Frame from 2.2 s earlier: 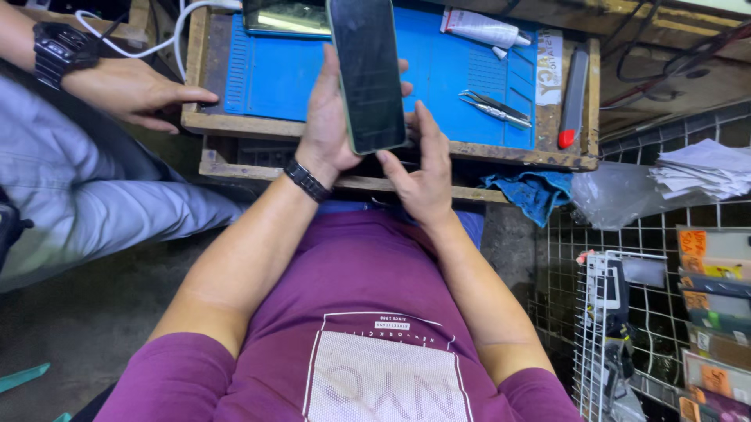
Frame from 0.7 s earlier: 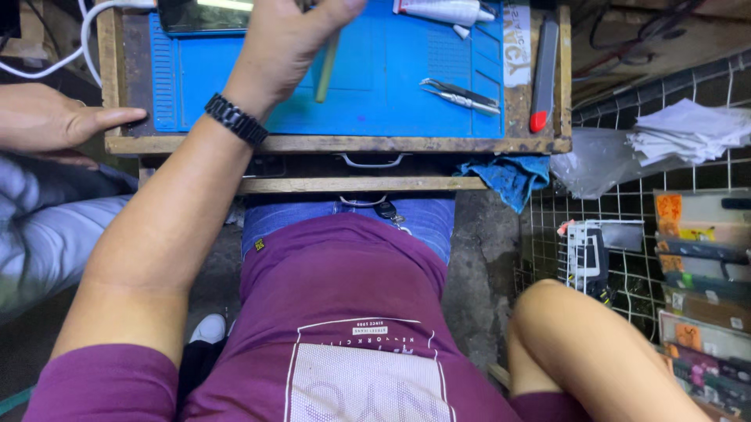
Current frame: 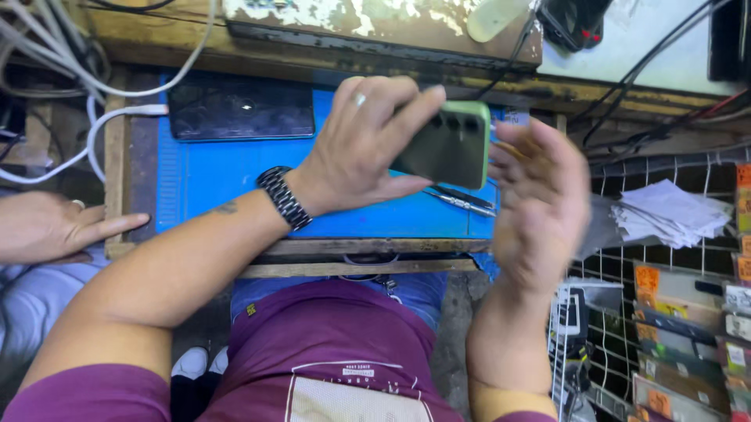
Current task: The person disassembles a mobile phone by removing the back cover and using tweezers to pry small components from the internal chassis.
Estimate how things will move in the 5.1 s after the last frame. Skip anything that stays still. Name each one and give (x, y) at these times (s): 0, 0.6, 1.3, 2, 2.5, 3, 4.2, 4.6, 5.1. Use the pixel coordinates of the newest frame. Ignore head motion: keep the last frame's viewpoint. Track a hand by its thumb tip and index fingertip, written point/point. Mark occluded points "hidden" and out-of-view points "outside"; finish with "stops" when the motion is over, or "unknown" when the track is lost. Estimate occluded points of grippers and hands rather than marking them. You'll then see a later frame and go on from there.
green smartphone: (420, 141) (393, 132) (372, 176) (369, 180) (369, 181) (373, 184) (382, 189) (360, 188) (347, 191)
green phone back cover: (428, 143) (398, 130) hidden hidden hidden hidden hidden hidden hidden
small white pin cap: (459, 123) (459, 123) (475, 143) (428, 147) (427, 149) (425, 156) hidden hidden (423, 161)
left hand: (422, 180)/(435, 95) (401, 178)/(399, 84) (396, 171)/(409, 178) (400, 165)/(385, 190) (401, 167)/(384, 191) (404, 176)/(377, 194) (415, 194)/(383, 186) (401, 186)/(369, 194) (379, 170)/(367, 200)
right hand: (536, 208)/(539, 140) (485, 151)/(487, 138) (471, 149)/(477, 127) (428, 150)/(432, 140) (429, 151)/(429, 143) (427, 160)/(429, 151) (446, 178)/(447, 167) (433, 176)/(435, 168) (435, 158)/(436, 151)

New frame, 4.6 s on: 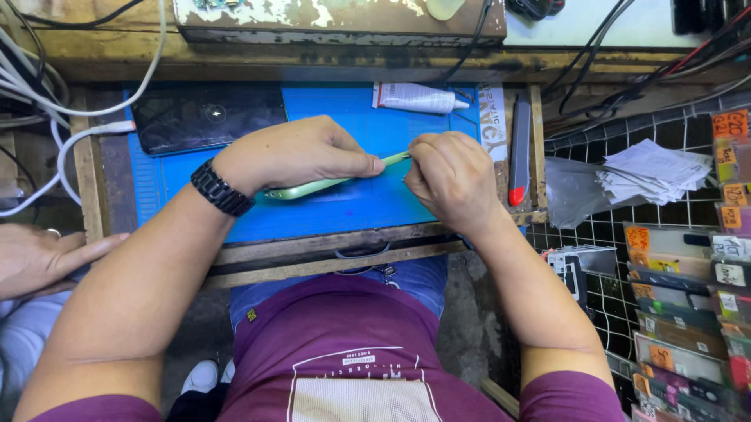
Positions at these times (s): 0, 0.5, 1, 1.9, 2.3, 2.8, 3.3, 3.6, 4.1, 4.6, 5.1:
green smartphone: (340, 176) (328, 180) (322, 180) (337, 92) (322, 112) (338, 102) (334, 114) (333, 116) (333, 124) (342, 122) (352, 138)
small white pin cap: hidden (399, 141) (389, 136) (429, 159) (429, 159) (429, 159) (429, 159) (429, 159) (429, 159) hidden hidden
left hand: (380, 168)/(350, 182) (357, 155)/(349, 188) (344, 163)/(340, 192) (374, 124)/(337, 70) (300, 114)/(341, 66) (375, 126)/(314, 48) (372, 142)/(296, 63) (371, 140)/(290, 63) (362, 135)/(295, 65) (371, 147)/(307, 67) (386, 177)/(311, 79)
right hand: (412, 155)/(412, 146) (412, 137)/(412, 130) (392, 138)/(392, 130) (361, 187)/(363, 150) (331, 226)/(331, 183) (351, 193)/(345, 141) (349, 197)/(340, 149) (346, 198)/(337, 148) (356, 168)/(361, 102) (381, 107)/(380, 58) (406, 123)/(385, 94)

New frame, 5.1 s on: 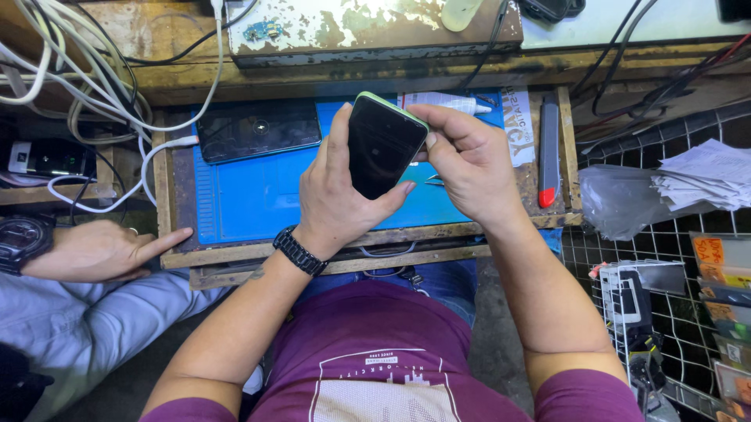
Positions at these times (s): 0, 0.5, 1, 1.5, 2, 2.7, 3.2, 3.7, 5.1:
green smartphone: (379, 150) (377, 154) (378, 157) (381, 176) (351, 165) (366, 175) (386, 187) (384, 177) (374, 169)
green phone back cover: hidden hidden hidden hidden (353, 165) (369, 175) hidden hidden (377, 169)
left hand: (411, 185)/(342, 100) (404, 185)/(341, 101) (397, 190)/(344, 106) (392, 210)/(364, 127) (320, 148)/(395, 140) (363, 163)/(397, 138) (396, 180)/(407, 163) (388, 183)/(400, 159) (355, 177)/(395, 139)
right hand: (428, 136)/(409, 111) (429, 143)/(408, 116) (427, 147)/(402, 124) (426, 167)/(388, 124) (402, 157)/(390, 112) (397, 152)/(401, 103) (425, 145)/(418, 121) (418, 143)/(419, 118) (397, 155)/(408, 115)

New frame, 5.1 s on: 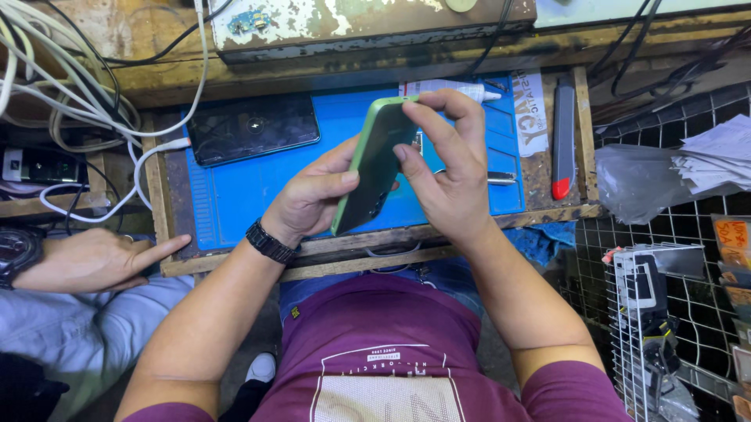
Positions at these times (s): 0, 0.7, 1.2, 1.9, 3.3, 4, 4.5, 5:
green smartphone: (373, 164) (373, 164) (378, 165) (374, 164) (260, 159) (270, 165) (285, 182) (325, 200)
green phone back cover: (375, 164) (376, 164) (381, 165) (376, 165) (394, 25) (359, 42) hidden hidden
left hand: (353, 175)/(395, 131) (378, 197)/(387, 135) (389, 204)/(397, 139) (383, 201)/(389, 140) (204, 144)/(283, 122) (193, 149)/(290, 123) (219, 162)/(304, 144) (354, 183)/(343, 194)
right hand: (398, 149)/(408, 106) (391, 150)/(401, 128) (402, 138)/(409, 131) (402, 146)/(417, 129) (438, 56)/(432, 44) (382, 116)/(372, 88) (362, 100)/(354, 67) (502, 187)/(499, 172)

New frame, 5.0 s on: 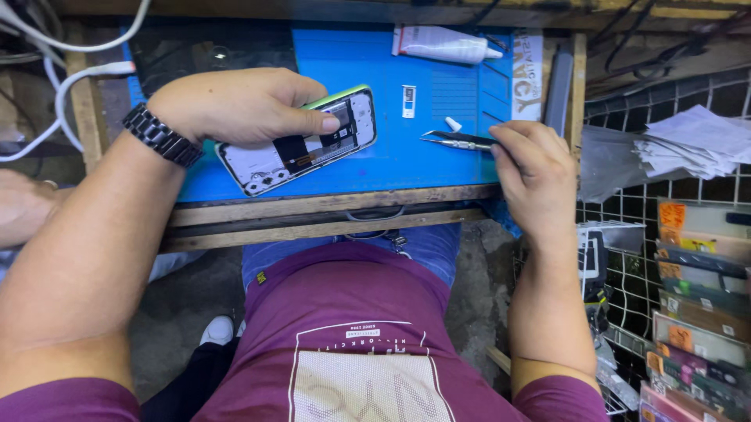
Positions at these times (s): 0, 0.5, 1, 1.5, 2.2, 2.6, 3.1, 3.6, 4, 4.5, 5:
green smartphone: (299, 143) (325, 144) (330, 141) (336, 139) (335, 141) stops
silver tweezers: (462, 144) (427, 142) (427, 145) (434, 160) (386, 89) (375, 78) (364, 60) (359, 73) (362, 74) (343, 67) (326, 62)
left hand: (336, 126)/(319, 139) (367, 135)/(357, 127) (356, 132)/(364, 86) (301, 175)/(303, 90) (307, 182)/(295, 92) (306, 185)/(300, 94) (307, 183)/(300, 94) (302, 181)/(291, 89) (306, 183)/(295, 95) stops
right hand: (495, 148)/(495, 131) (465, 151)/(465, 135) (475, 158)/(469, 133) (491, 164)/(506, 129) (431, 109)/(469, 74) (430, 114)/(462, 82) (425, 94)/(442, 64) (418, 92)/(434, 63) (425, 91)/(439, 61) (418, 98)/(437, 69) (419, 92)/(429, 59)

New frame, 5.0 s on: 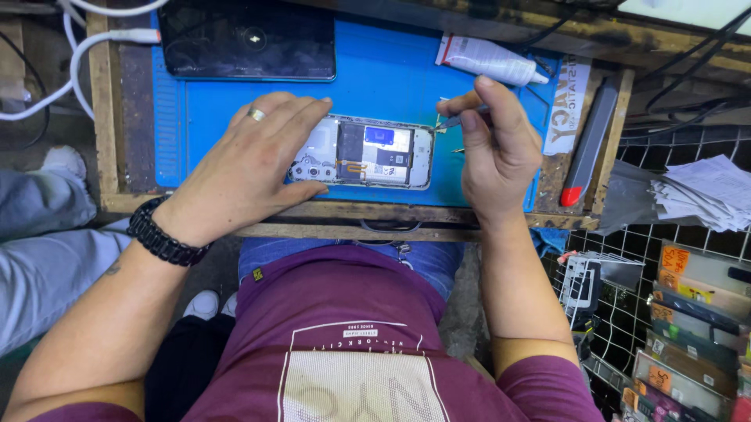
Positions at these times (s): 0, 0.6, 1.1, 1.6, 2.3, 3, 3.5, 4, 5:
silver tweezers: (469, 115) (463, 124) (470, 125) (483, 128) (471, 130) (450, 124) (441, 119) (447, 120) (452, 117)
left hand: (320, 191)/(326, 102) (363, 158)/(369, 115) (418, 128)/(416, 119) (415, 125)/(418, 115) (394, 127)/(393, 114) (367, 192)/(386, 118) (370, 186)/(387, 110) (371, 188)/(388, 110) (329, 191)/(339, 117)
right hand: (456, 113)/(474, 84) (457, 123)/(475, 95) (449, 127)/(480, 93) (478, 132)/(519, 99) (458, 135)/(497, 105) (433, 124)/(451, 101) (436, 120)/(452, 91) (441, 120)/(461, 87) (431, 128)/(456, 97)

